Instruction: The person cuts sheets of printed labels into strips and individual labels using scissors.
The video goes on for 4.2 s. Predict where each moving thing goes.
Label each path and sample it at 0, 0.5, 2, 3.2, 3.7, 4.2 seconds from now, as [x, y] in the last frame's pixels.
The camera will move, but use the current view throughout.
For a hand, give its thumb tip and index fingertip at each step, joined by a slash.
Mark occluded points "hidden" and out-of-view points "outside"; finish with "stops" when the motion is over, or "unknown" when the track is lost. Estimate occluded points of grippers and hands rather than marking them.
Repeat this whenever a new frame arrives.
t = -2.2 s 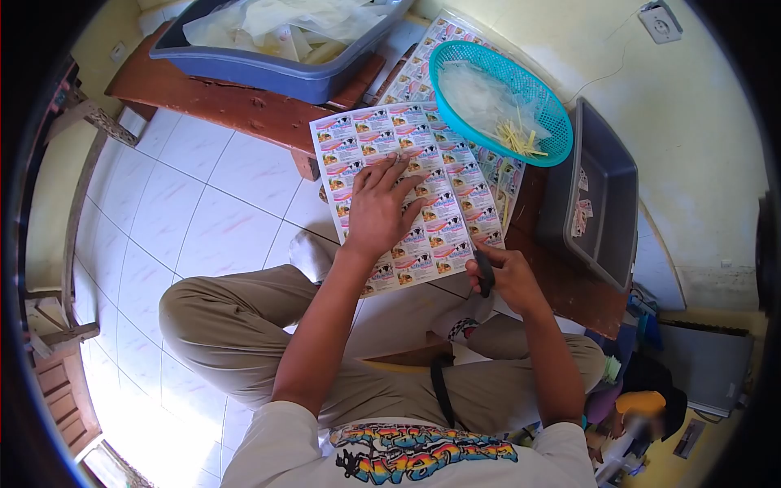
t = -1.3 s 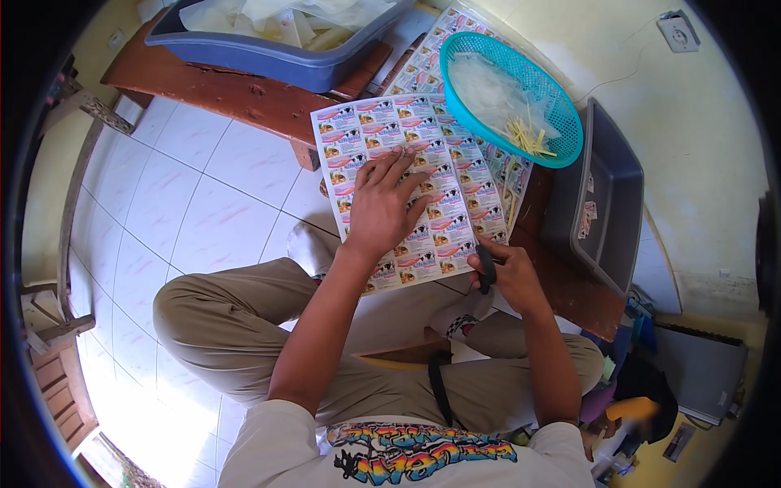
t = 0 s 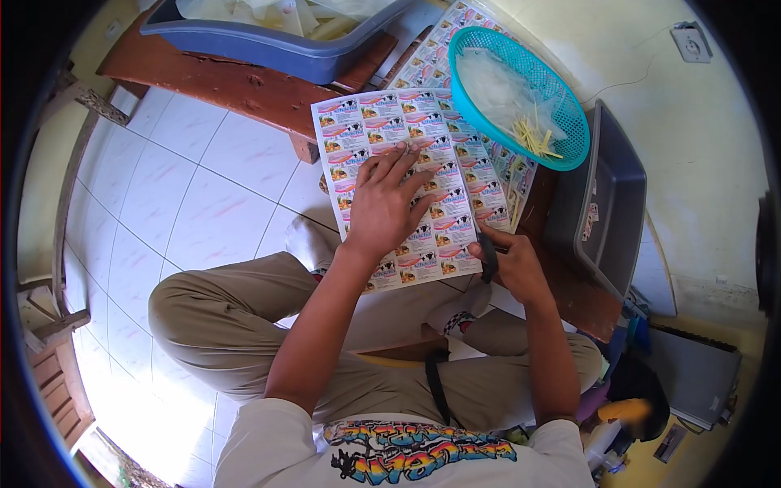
black-handled scissors: [481, 238] [480, 235] [477, 219] [474, 208] [472, 202] [472, 200]
right hand: [468, 247]/[473, 226] [465, 244]/[471, 222] [461, 231]/[465, 213] [459, 216]/[461, 201] [458, 211]/[460, 197] [460, 209]/[461, 197]

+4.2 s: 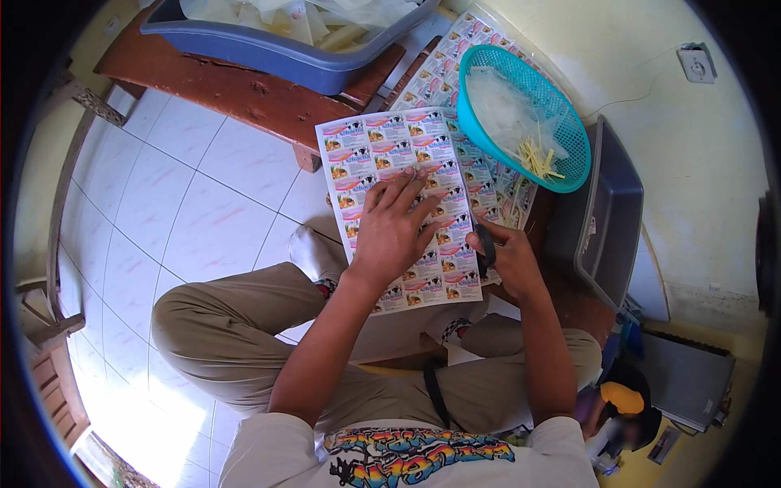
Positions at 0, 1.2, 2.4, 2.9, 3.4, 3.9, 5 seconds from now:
black-handled scissors: [477, 227] [479, 217] [478, 210] [478, 203] [479, 202] [478, 201] [472, 187]
left hand: [435, 223]/[438, 197] [430, 209]/[429, 177] stops
right hand: [465, 238]/[465, 221] [468, 226]/[468, 213] [467, 217]/[465, 204] [467, 211]/[463, 201] [469, 209]/[464, 200] [468, 210]/[464, 198] [464, 191]/[459, 182]

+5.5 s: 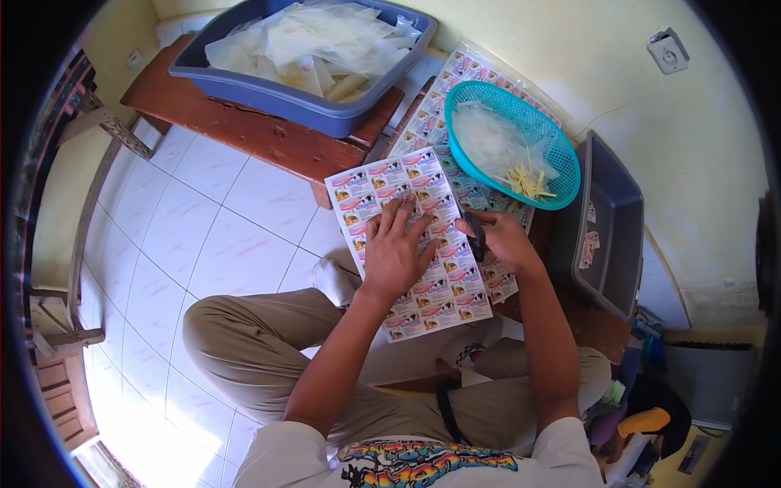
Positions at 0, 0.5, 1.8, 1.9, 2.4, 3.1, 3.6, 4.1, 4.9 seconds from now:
black-handled scissors: [466, 217] [462, 211] [460, 202] [460, 201] [478, 222] [506, 248] [482, 242] [458, 238] [449, 242]
strip of printed labels: [481, 216] [482, 218] [480, 218] [480, 217] [482, 235] stops
left hand: [434, 244]/[428, 215] [435, 243]/[430, 215] [435, 244]/[429, 216] [435, 244]/[429, 216] [431, 242]/[425, 214] [431, 243]/[426, 211] [432, 245]/[429, 213] [414, 235]/[418, 211] [421, 231]/[418, 204]
right hand: [456, 223]/[454, 215] [454, 216]/[452, 213] [453, 205]/[454, 213] [453, 206]/[454, 213] [475, 228]/[470, 229] [509, 282]/[514, 252] [491, 280]/[501, 253] [466, 280]/[477, 254] [456, 282]/[471, 255]

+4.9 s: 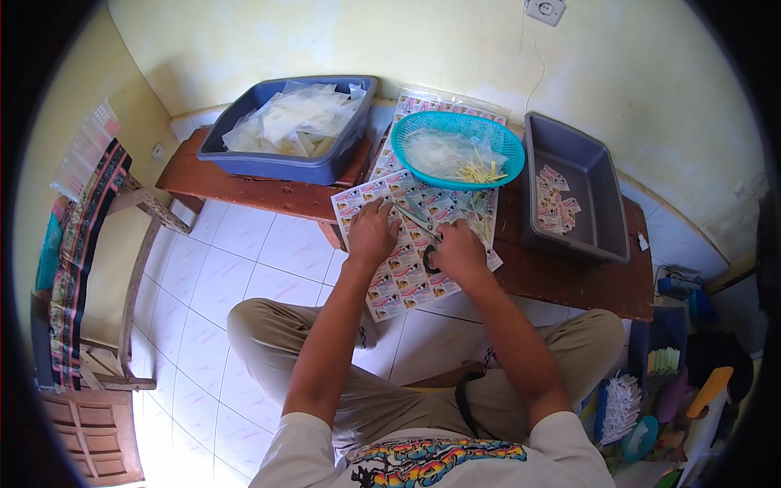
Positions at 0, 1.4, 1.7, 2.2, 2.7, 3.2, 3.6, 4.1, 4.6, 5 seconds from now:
strip of printed labels: [459, 220] [459, 220] [459, 220] [459, 220] [460, 221] [469, 209] [463, 200] [456, 173] [422, 177] [397, 196]
turquoise plastic basket: [458, 150] [453, 131] stops
left hand: [397, 222]/[391, 204] [412, 160]/[414, 153] [420, 161]/[422, 148] [447, 225]/[452, 214] [457, 240]/[460, 230] [467, 232]/[482, 194] [470, 224]/[494, 177] [465, 195]/[489, 149] [434, 197]/[452, 156] [418, 211]/[424, 172]
right hand: [435, 254]/[442, 231] [474, 165]/[477, 160] [480, 180]/[482, 164] [483, 243]/[486, 226] [486, 247]/[488, 232] [496, 215]/[495, 208] [506, 196]/[503, 189] [509, 169]/[507, 159] [487, 175]/[487, 159] [470, 215]/[473, 190]

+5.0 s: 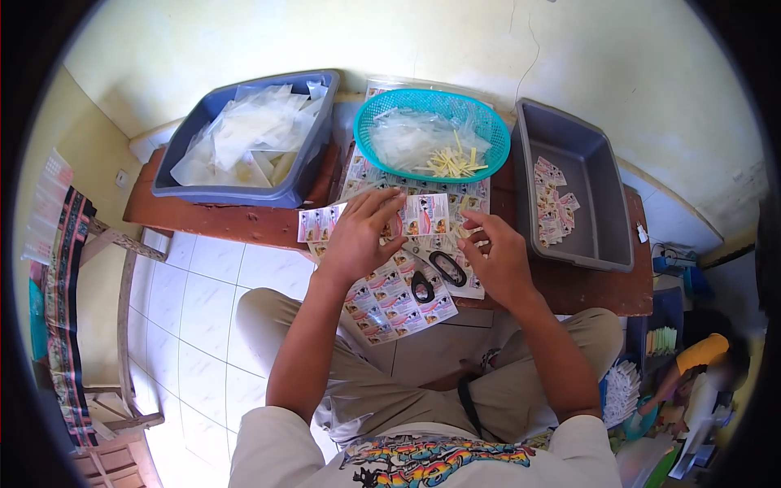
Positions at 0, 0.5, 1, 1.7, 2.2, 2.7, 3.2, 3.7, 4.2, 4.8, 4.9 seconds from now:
black-handled scissors: [414, 260] [418, 261] [415, 260] [457, 264] [474, 253] [459, 261] stops
strip of printed labels: [373, 220] [354, 228] [348, 235] [354, 229] [362, 212] [383, 214] [391, 217] [394, 219] [395, 220] hidden hidden
left hand: [399, 240]/[403, 195] [387, 239]/[386, 202] [382, 241]/[377, 205] [388, 240]/[388, 205] [396, 219]/[396, 186] [417, 222]/[413, 187] [423, 229]/[420, 192] [426, 232]/[423, 195] [427, 233]/[423, 198] unknown
right hand: [462, 243]/[463, 213] [438, 273]/[441, 241] [424, 288]/[420, 249] [465, 300]/[462, 258] [464, 298]/[475, 243] [446, 293]/[452, 235] stops

